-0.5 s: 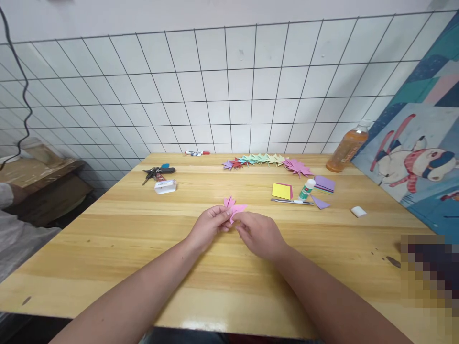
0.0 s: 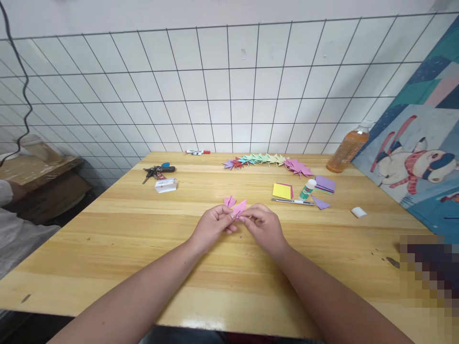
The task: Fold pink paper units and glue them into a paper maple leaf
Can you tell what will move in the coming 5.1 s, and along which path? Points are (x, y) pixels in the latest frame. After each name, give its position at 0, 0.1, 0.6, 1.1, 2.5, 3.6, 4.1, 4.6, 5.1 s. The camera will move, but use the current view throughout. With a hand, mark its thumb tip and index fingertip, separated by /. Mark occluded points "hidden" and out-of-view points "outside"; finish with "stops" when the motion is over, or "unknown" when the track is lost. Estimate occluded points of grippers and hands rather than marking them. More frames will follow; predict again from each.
pink folded paper unit: (238, 210) (238, 210) (240, 210) (241, 211) (245, 220) (244, 213) stops
left hand: (239, 214)/(235, 217) (240, 215)/(235, 218) (241, 218)/(241, 223) (241, 220)/(242, 224) (242, 228)/(243, 235) (241, 221)/(240, 227) (241, 221)/(240, 222) (239, 219)/(237, 223) (238, 219)/(235, 222)

